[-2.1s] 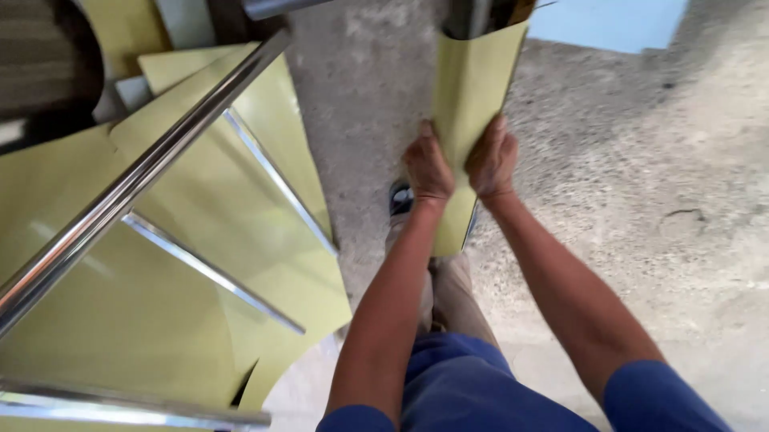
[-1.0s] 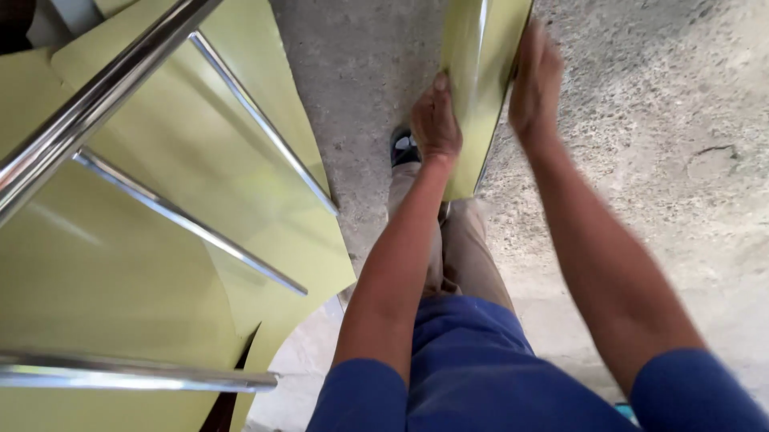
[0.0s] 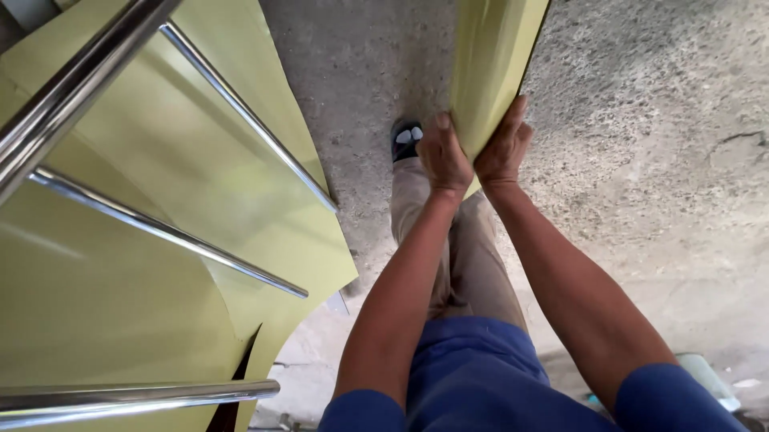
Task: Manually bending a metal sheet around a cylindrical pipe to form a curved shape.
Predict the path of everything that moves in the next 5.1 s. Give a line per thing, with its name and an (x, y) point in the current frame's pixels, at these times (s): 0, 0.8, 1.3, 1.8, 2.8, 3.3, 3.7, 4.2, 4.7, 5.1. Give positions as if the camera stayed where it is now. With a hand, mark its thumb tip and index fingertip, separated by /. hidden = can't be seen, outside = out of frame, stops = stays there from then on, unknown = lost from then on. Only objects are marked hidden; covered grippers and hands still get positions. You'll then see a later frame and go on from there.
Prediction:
yellow curved metal sheet: (490, 66) (483, 47) (495, 51) (488, 61) (502, 49) (506, 21) (500, 45) outside (492, 19) (492, 28)
left hand: (445, 114)/(459, 119) (445, 108)/(448, 98) (441, 91)/(462, 97) (436, 91)/(467, 103) (458, 101)/(453, 81) outside/(487, 5) outside/(492, 11) outside outside/(490, 11) outside/(487, 4)
right hand: (496, 112)/(511, 102) (521, 108)/(487, 127) (523, 84)/(496, 81) (493, 118)/(492, 112) (530, 104)/(500, 113) outside outside outside outside outside

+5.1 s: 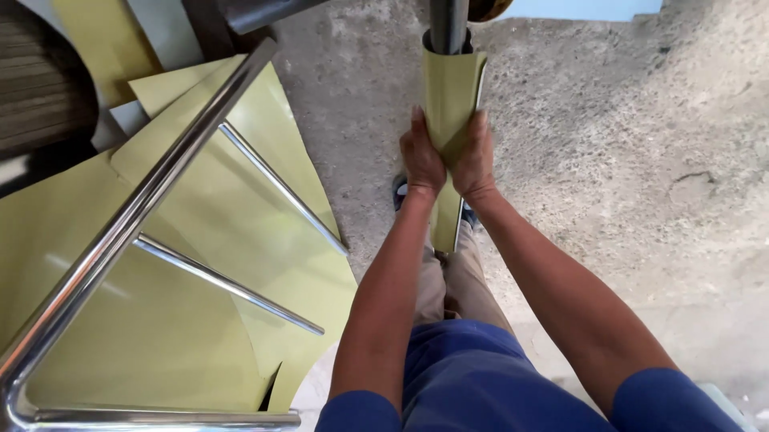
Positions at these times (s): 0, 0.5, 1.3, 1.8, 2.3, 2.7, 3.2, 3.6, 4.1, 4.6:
yellow curved metal sheet: (449, 138) (446, 129) (456, 113) (454, 113) (453, 135) (455, 150) (455, 139) (458, 137) (457, 145) (454, 142)
left hand: (414, 112)/(447, 121) (412, 98)/(444, 107) (415, 132)/(433, 139) (419, 151)/(439, 154) (417, 139)/(441, 146) (416, 150)/(438, 155) (429, 186)/(431, 176) (422, 185)/(439, 192) (427, 186)/(427, 182) (422, 140)/(440, 152)
right hand: (487, 115)/(450, 110) (484, 107)/(452, 102) (465, 147)/(447, 154) (469, 142)/(446, 146) (469, 148)/(453, 157) (464, 196)/(459, 180) (464, 193)/(454, 192) (462, 186)/(463, 184) (467, 196)/(448, 191) (481, 181)/(460, 182)

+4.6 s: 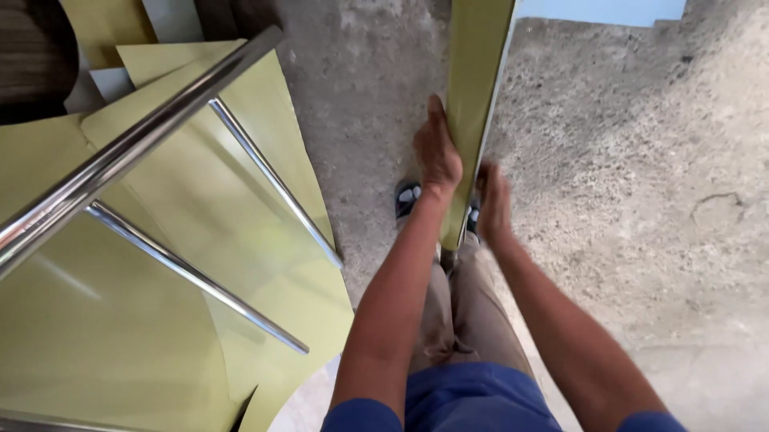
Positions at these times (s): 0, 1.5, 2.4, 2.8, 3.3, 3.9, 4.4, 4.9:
yellow curved metal sheet: (471, 108) (470, 86) (465, 91) (465, 98) (467, 105) (470, 98) (466, 115) (473, 87)
left hand: (434, 101)/(454, 123) (435, 46)/(458, 68) (433, 38)/(472, 49) (432, 42)/(463, 57) (434, 49)/(466, 58) (433, 15)/(464, 34) outside/(474, 14) outside/(476, 14)
right hand: (500, 162)/(474, 165) outside outside outside/(479, 9) outside/(483, 13) outside outside (455, 180)/(466, 148)

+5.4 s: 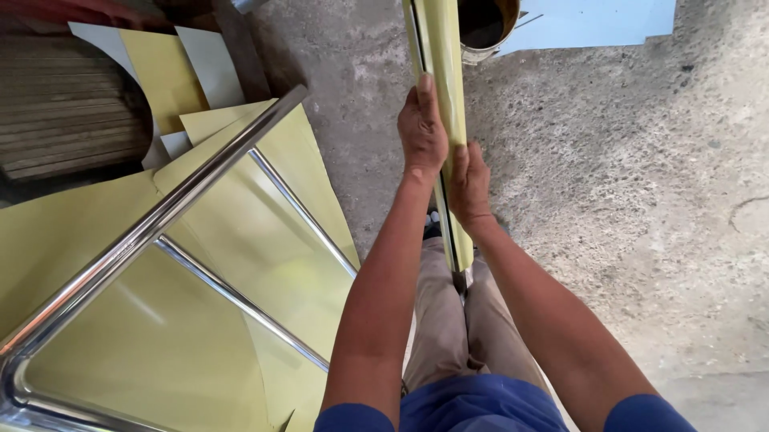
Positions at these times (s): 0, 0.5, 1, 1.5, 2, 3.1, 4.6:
yellow curved metal sheet: (447, 126) (446, 144) (452, 155) (449, 150) (449, 159) outside (273, 292)
long gray steel pipe: (461, 282) (458, 288) (456, 282) (456, 281) (456, 283) (429, 216) (430, 177)
left hand: (425, 78)/(440, 83) (423, 80)/(445, 91) (421, 82)/(432, 83) (440, 109)/(451, 117) (442, 118)/(456, 119) outside (83, 258)/(201, 209)
right hand: (463, 142)/(456, 151) (476, 131)/(445, 138) (437, 178)/(449, 148) (454, 178)/(450, 159) (454, 173)/(448, 165) (484, 350)/(461, 349) (385, 381)/(384, 315)

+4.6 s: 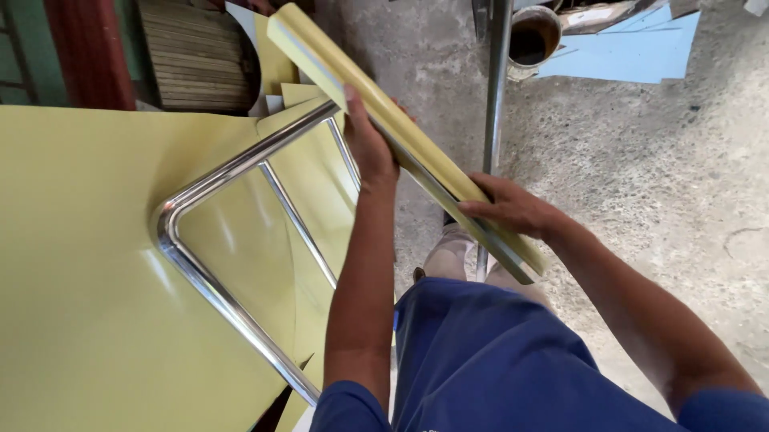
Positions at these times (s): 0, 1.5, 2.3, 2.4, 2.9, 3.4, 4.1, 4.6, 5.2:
yellow curved metal sheet: (408, 144) (255, 102) (290, 45) (294, 14) outside outside outside outside outside
left hand: (343, 90)/(380, 92) (273, 128)/(289, 98) (298, 62)/(301, 47) (302, 35)/(307, 23) outside outside outside outside outside
right hand: (462, 205)/(457, 189) (254, 74)/(275, 51) (284, 4)/outside outside outside outside outside outside outside

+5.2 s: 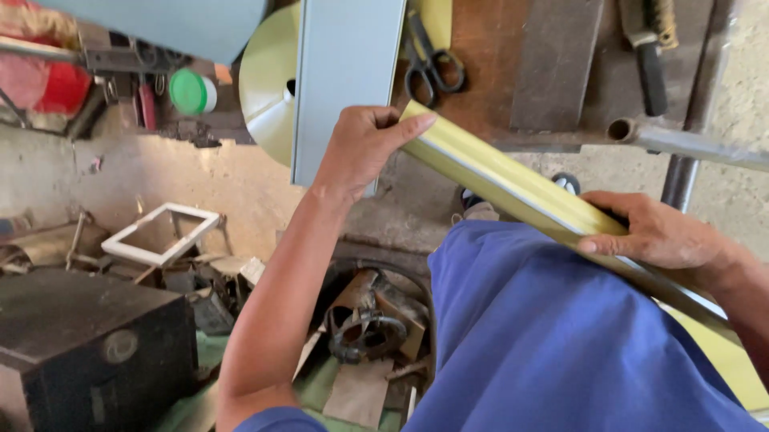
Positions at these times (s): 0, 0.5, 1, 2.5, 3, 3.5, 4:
yellow curved metal sheet: (553, 210) (566, 189) (590, 175) (610, 194) (618, 184) (627, 167) (561, 115)
left hand: (430, 126)/(415, 143) (449, 81)/(438, 112) (501, 100)/(453, 95) (615, 209)/(585, 193) (625, 188)/(574, 188) (647, 204)/(578, 168) (645, 41)/(565, 43)
right hand: (571, 249)/(572, 205) (580, 226)/(577, 179) (612, 209)/(599, 174) (723, 135)/(708, 96) (713, 124)/(724, 69) (723, 87)/(733, 56) unknown

